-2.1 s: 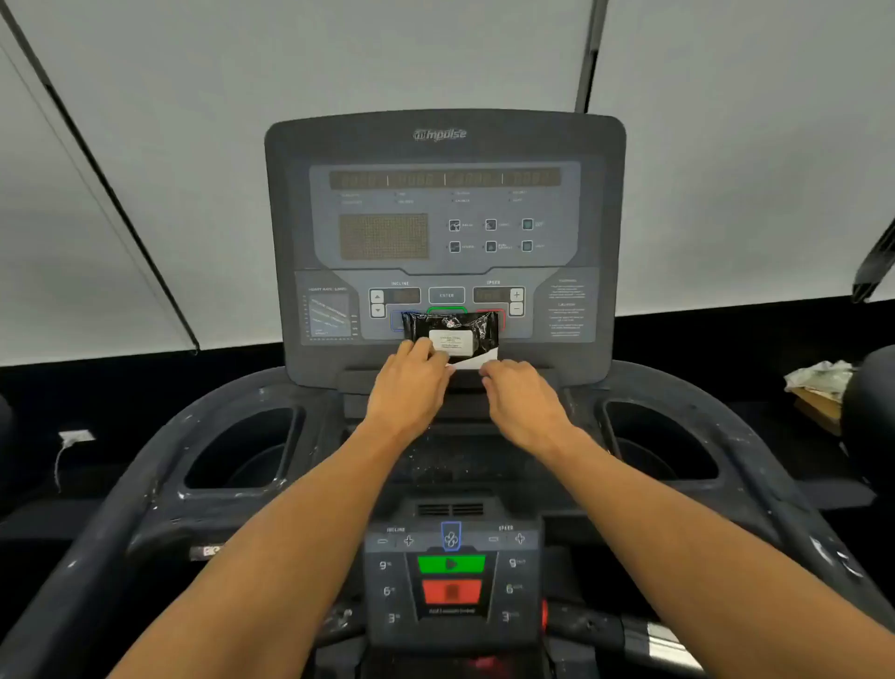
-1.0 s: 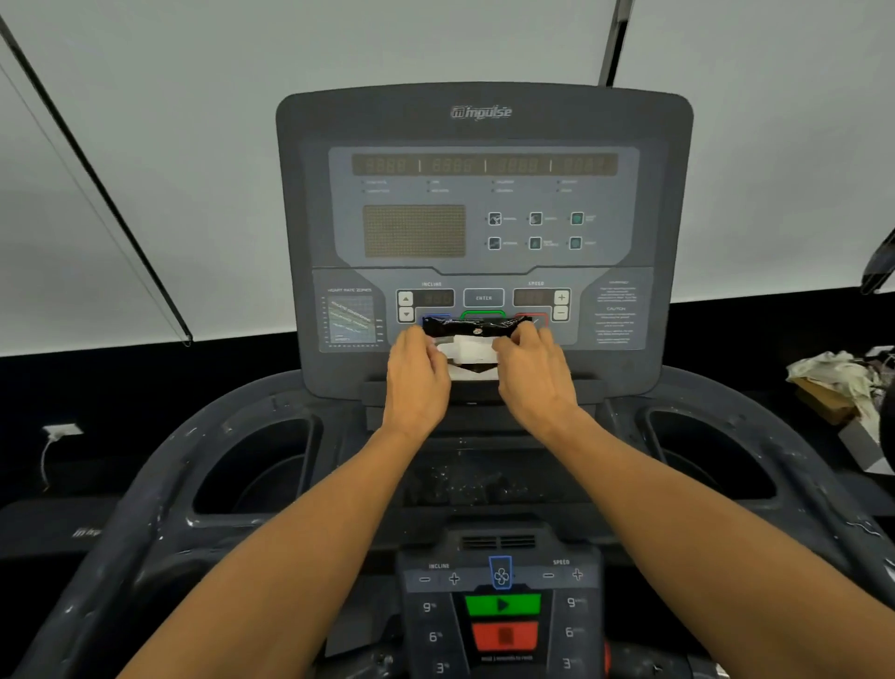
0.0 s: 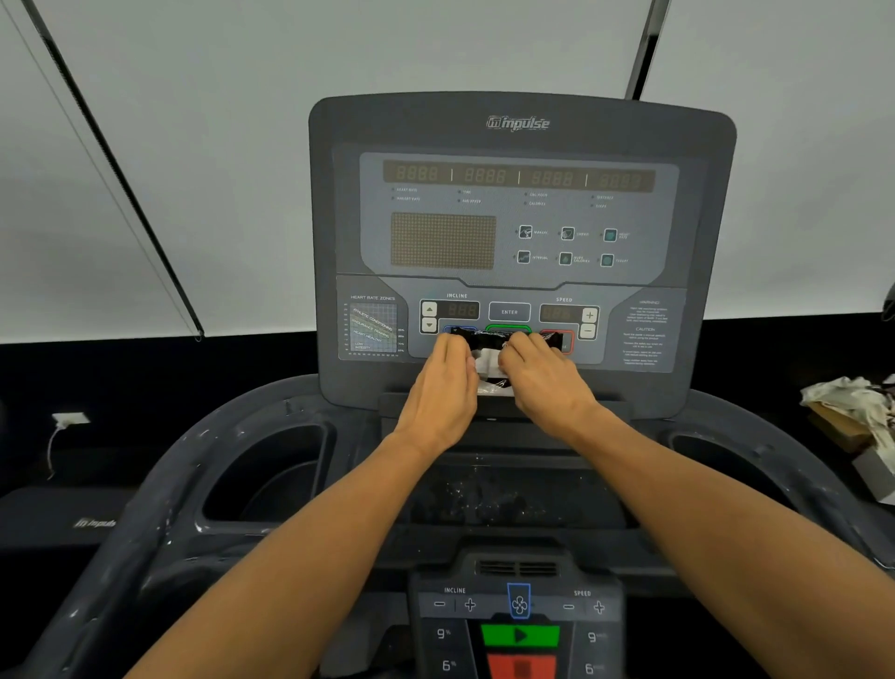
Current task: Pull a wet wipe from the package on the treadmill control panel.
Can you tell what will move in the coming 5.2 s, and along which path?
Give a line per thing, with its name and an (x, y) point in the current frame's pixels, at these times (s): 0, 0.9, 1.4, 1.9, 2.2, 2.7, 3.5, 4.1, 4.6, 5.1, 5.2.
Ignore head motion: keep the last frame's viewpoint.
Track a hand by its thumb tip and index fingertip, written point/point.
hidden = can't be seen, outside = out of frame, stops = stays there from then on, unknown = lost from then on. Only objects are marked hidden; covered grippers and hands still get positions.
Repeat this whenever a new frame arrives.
black and white wet wipe package: (499, 360) (511, 362) (515, 360) (519, 359) (520, 358) (519, 360) (513, 366) (499, 379) (502, 379) (513, 365) (510, 365)
left hand: (469, 357)/(468, 365) (486, 379)/(487, 340) (507, 387)/(498, 338) (520, 369)/(509, 350) (521, 368)/(511, 347) (503, 385)/(498, 359) (492, 373)/(504, 353) (495, 354)/(502, 359) (491, 351)/(490, 362) (496, 385)/(499, 340) (514, 418)/(513, 364)
right hand: (529, 395)/(514, 368) (539, 386)/(523, 372) (550, 368)/(539, 365) (546, 364)/(532, 363) (551, 345)/(542, 356) (565, 363)/(549, 360) (523, 344)/(514, 335) (509, 353)/(508, 365) (538, 360)/(525, 361) (555, 348)/(546, 358) (556, 348)/(544, 356)

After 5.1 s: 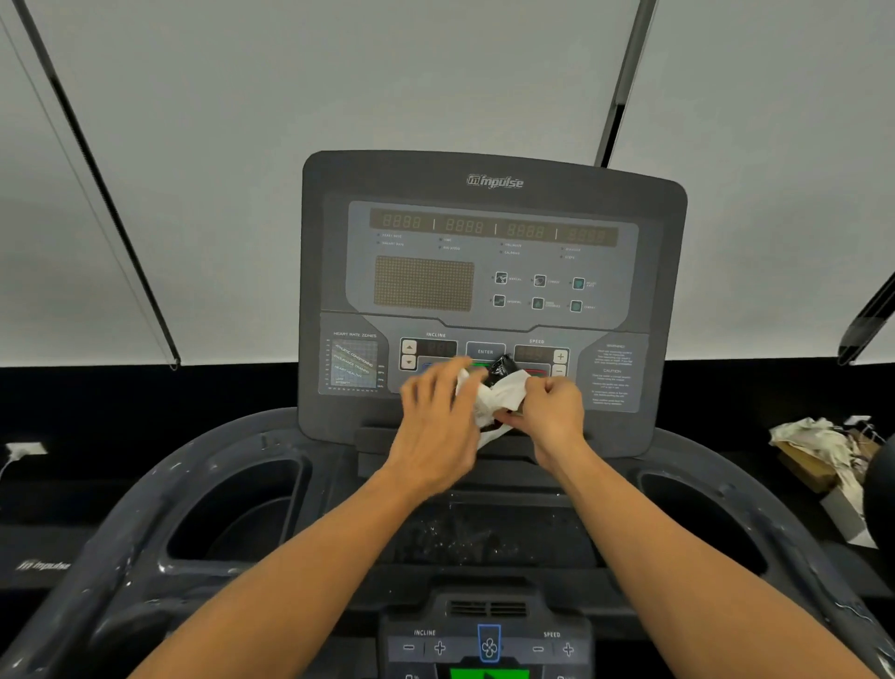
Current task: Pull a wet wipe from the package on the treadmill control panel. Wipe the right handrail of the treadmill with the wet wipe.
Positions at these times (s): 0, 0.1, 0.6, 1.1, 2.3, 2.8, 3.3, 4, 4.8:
black and white wet wipe package: (487, 403) (484, 403) (497, 392) (492, 397) (512, 405) (493, 437) hidden hidden hidden
white wet wipe: (496, 395) (498, 395) (538, 400) (558, 383) (574, 414) (706, 518) outside hidden hidden
left hand: (471, 422)/(474, 378) (487, 455)/(488, 402) (493, 432)/(490, 408) (465, 415)/(489, 397) (510, 419)/(528, 351) (673, 513)/(657, 418) unknown
right hand: (527, 387)/(519, 397) (528, 386)/(517, 394) (579, 383)/(568, 382) (595, 379)/(588, 372) (585, 418)/(576, 396) (738, 514)/(696, 489) unknown

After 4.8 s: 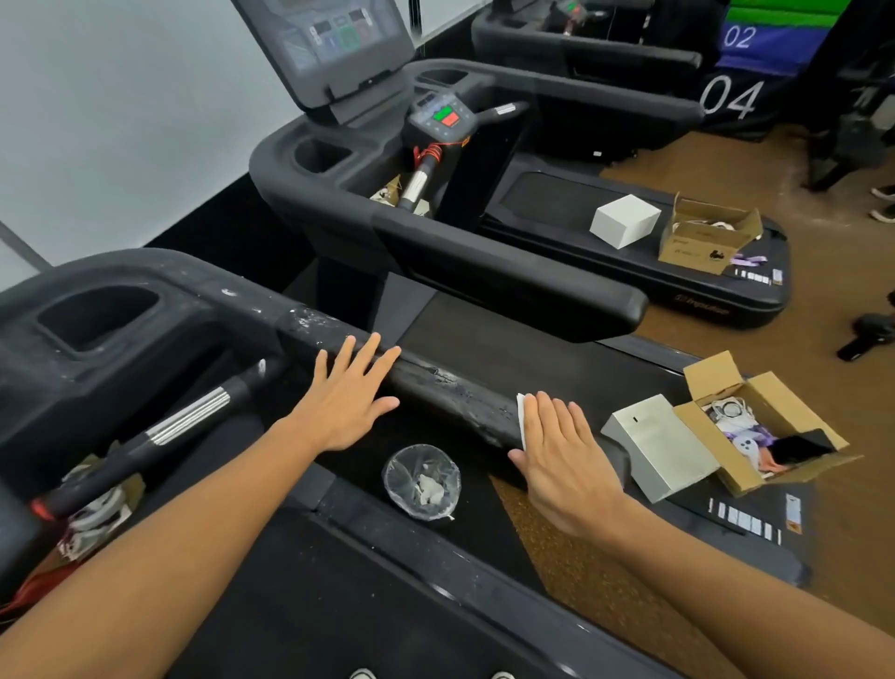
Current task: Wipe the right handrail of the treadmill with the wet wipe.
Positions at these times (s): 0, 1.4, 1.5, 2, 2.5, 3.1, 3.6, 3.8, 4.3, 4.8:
white wet wipe: (531, 427) (573, 451) (567, 448) (396, 371) (366, 360) (533, 450) (445, 410) (381, 391) (491, 431) (549, 451)
left hand: (396, 397)/(391, 344) (397, 388)/(419, 345) (396, 387)/(419, 344) (336, 365)/(340, 316) (316, 350)/(312, 311) (389, 366)/(376, 333) (384, 351)/(380, 347) (352, 329)/(340, 360) (360, 340)/(341, 371) (366, 336)/(355, 343)
right hand: (516, 448)/(532, 399) (541, 486)/(573, 418) (525, 482)/(562, 415) (365, 423)/(396, 357) (360, 410)/(364, 347) (553, 506)/(515, 448) (460, 470)/(426, 425) (394, 440)/(368, 404) (515, 490)/(475, 439) (545, 501)/(532, 428)

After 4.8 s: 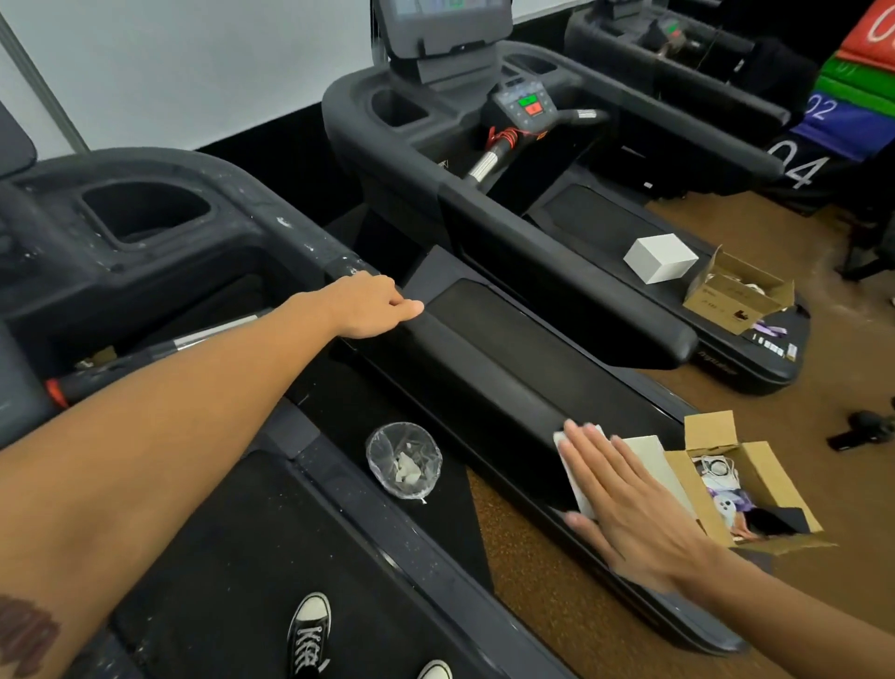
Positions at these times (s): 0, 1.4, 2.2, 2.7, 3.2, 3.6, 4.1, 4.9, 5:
white wet wipe: (582, 465) (582, 424) (356, 268) (350, 264) (408, 318) (335, 259) (323, 258) (328, 255) (326, 243)
left hand: (421, 302)/(402, 307) (329, 299)/(350, 273) (239, 312)/(242, 245) (240, 315)/(228, 236) (242, 323)/(232, 241) (243, 320)/(240, 235) (247, 320)/(239, 231) (171, 268)/(171, 225) (174, 270)/(171, 226)
right hand: (567, 513)/(567, 438) (531, 440)/(583, 428) (275, 268)/(341, 244) (307, 291)/(339, 249) (372, 360)/(412, 313) (292, 268)/(357, 244) (263, 272)/(334, 250) (280, 267)/(344, 241) (283, 238)/(347, 237)

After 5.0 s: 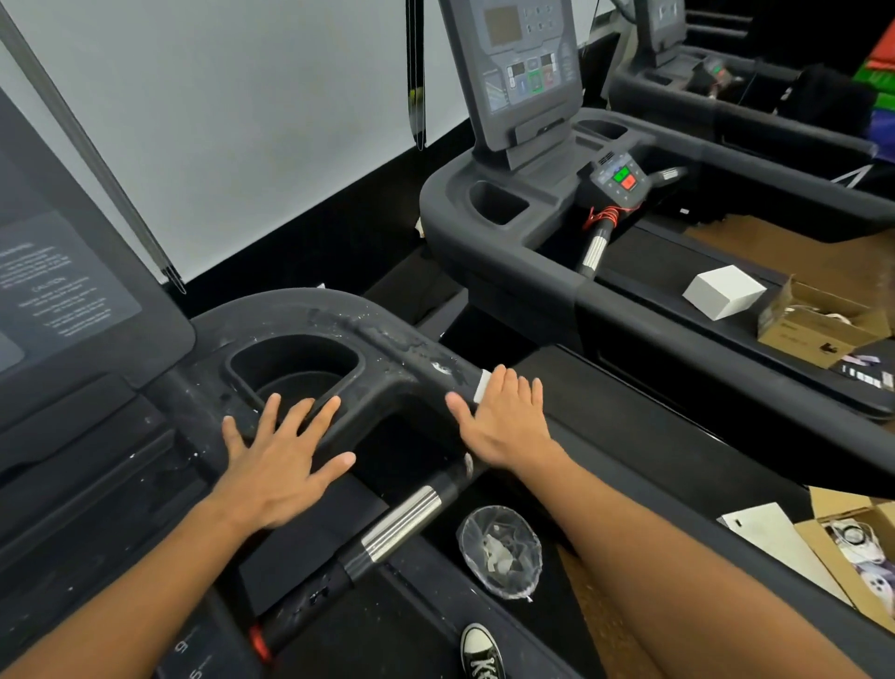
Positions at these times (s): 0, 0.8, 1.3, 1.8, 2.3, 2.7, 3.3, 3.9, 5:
white wet wipe: (491, 389) (512, 426) (405, 355) (547, 451) (515, 418) (518, 407) (529, 407) (477, 404) (535, 505)
left hand: (349, 452)/(331, 393) (352, 461)/(332, 393) (352, 462)/(332, 394) (353, 465)/(332, 394) (355, 468)/(333, 395) (355, 468)/(332, 395) (354, 468)/(332, 395) (355, 471)/(333, 396) (357, 462)/(333, 396)
right hand: (454, 395)/(504, 374) (501, 489)/(517, 412) (399, 401)/(410, 344) (544, 513)/(551, 431) (488, 445)/(516, 406) (488, 417)/(523, 396) (523, 408)/(536, 435) (461, 475)/(483, 400) (558, 559)/(532, 504)

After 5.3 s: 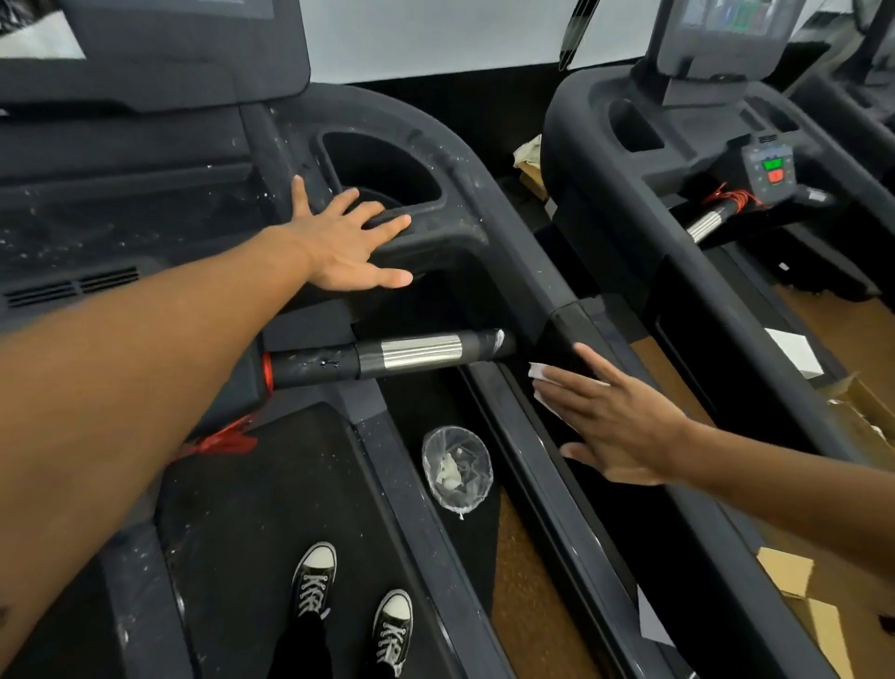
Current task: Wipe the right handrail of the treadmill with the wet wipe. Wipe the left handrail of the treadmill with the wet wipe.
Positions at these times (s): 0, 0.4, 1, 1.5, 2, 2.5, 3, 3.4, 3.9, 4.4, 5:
white wet wipe: (551, 389) (568, 350) (526, 286) (439, 149) (459, 170) (470, 197) (335, 96) (363, 122) (419, 144) (290, 137) (305, 173)
left hand: (410, 274)/(406, 214) (405, 287)/(406, 216) (371, 238)/(369, 192) (363, 239)/(360, 193) (365, 241)/(360, 195) (364, 241)/(360, 192) (364, 243)/(361, 193) (364, 243)/(360, 193) (364, 242)/(359, 184) (338, 259)/(275, 157) (141, 253)/(70, 154)
right hand: (564, 447)/(549, 385) (538, 381)/(572, 321) (495, 317)/(525, 265) (419, 176)/(433, 142) (452, 207)/(451, 168) (457, 226)/(464, 186) (331, 126)/(311, 104) (373, 131)/(348, 117) (406, 171)/(415, 133) (265, 150)/(267, 115) (257, 195)/(292, 152)

